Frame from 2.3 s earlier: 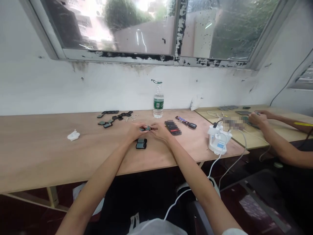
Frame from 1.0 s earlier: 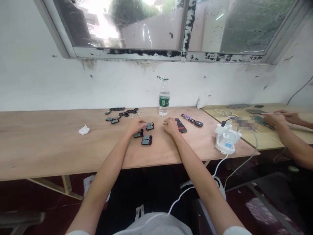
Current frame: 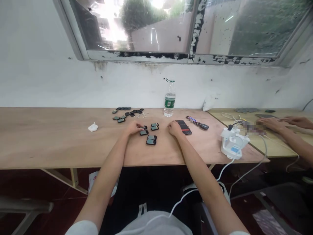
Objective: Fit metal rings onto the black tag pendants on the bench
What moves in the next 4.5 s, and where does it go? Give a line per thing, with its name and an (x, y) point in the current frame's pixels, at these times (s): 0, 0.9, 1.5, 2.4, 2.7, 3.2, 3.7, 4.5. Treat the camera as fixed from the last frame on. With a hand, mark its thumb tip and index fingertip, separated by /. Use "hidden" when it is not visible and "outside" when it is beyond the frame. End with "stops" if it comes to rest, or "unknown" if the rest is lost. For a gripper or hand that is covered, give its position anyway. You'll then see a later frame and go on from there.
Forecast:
black tag pendant: (144, 133) hidden hidden (144, 132) (145, 132) (148, 131) (155, 126) (155, 127)
black tag pendant: (144, 127) (156, 126) (156, 125) (147, 126) stops
left hand: (145, 130)/(143, 128) (156, 129)/(156, 128) (155, 127)/(153, 127) (145, 133)/(144, 132) (143, 135)/(144, 133) (147, 133)/(147, 133) (155, 129)/(154, 130) (155, 130)/(154, 130)
right hand: (170, 127)/(167, 127) (160, 123)/(160, 124) (159, 128)/(156, 123) (169, 127)/(168, 124) (170, 127)/(169, 126) (161, 126)/(161, 125) (157, 125)/(158, 126) (157, 130)/(156, 127)

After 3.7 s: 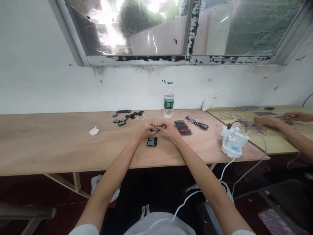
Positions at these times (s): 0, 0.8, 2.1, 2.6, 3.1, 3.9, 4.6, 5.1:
black tag pendant: (153, 139) (153, 139) (153, 139) (158, 137) (158, 137) (157, 130) (156, 129) (155, 129)
left hand: (155, 131)/(154, 132) (155, 132)/(154, 132) (153, 141)/(152, 140) (159, 139)/(157, 138) (159, 139)/(158, 138) (158, 134)/(156, 132) stops
right hand: (157, 127)/(158, 127) (157, 131)/(156, 129) (172, 129)/(169, 125) (172, 128)/(169, 125) (169, 126)/(167, 127) (163, 125)/(161, 124) (159, 133)/(156, 129) (170, 126)/(169, 123)

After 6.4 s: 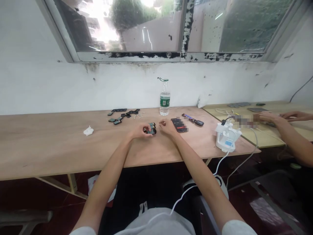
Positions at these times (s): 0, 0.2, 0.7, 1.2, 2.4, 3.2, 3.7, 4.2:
black tag pendant: (148, 131) (149, 129) (151, 126) (152, 126) (152, 135) stops
right hand: (160, 124)/(158, 124) (156, 122)/(156, 122) (152, 126)/(153, 125) (153, 130)/(152, 127) (153, 137)/(154, 136) stops

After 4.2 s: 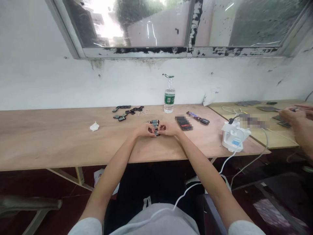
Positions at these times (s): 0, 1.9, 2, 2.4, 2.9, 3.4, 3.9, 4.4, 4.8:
right hand: (155, 134)/(159, 131) (157, 130)/(157, 128) (156, 128)/(157, 127) (170, 126)/(167, 124) (175, 115)/(173, 116) (162, 122)/(161, 121) (157, 128)/(158, 124) stops

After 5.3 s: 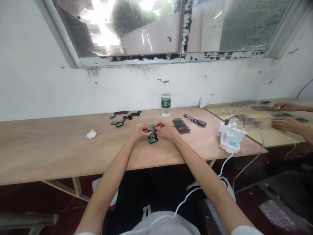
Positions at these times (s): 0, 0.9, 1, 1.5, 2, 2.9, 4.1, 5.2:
left hand: (151, 132)/(151, 131) (149, 128)/(147, 129) (151, 129)/(150, 129) (157, 133)/(156, 133) (156, 134)/(155, 134) (154, 134)/(153, 133) (157, 130)/(157, 127) (155, 130)/(157, 131)

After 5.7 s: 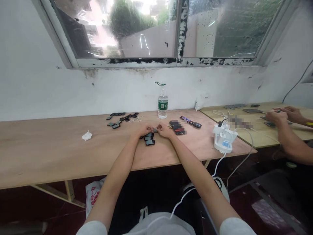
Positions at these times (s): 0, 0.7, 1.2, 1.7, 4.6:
black tag pendant: hidden (142, 131) (143, 128) (153, 127) (153, 131)
left hand: (153, 133)/(154, 133) (145, 126)/(145, 127) (143, 131)/(142, 130) (153, 130)/(152, 130) (147, 128)/(146, 130)
right hand: (156, 130)/(157, 128) (171, 121)/(168, 121) (164, 124)/(162, 124) (155, 131)/(155, 127) (168, 125)/(166, 124)

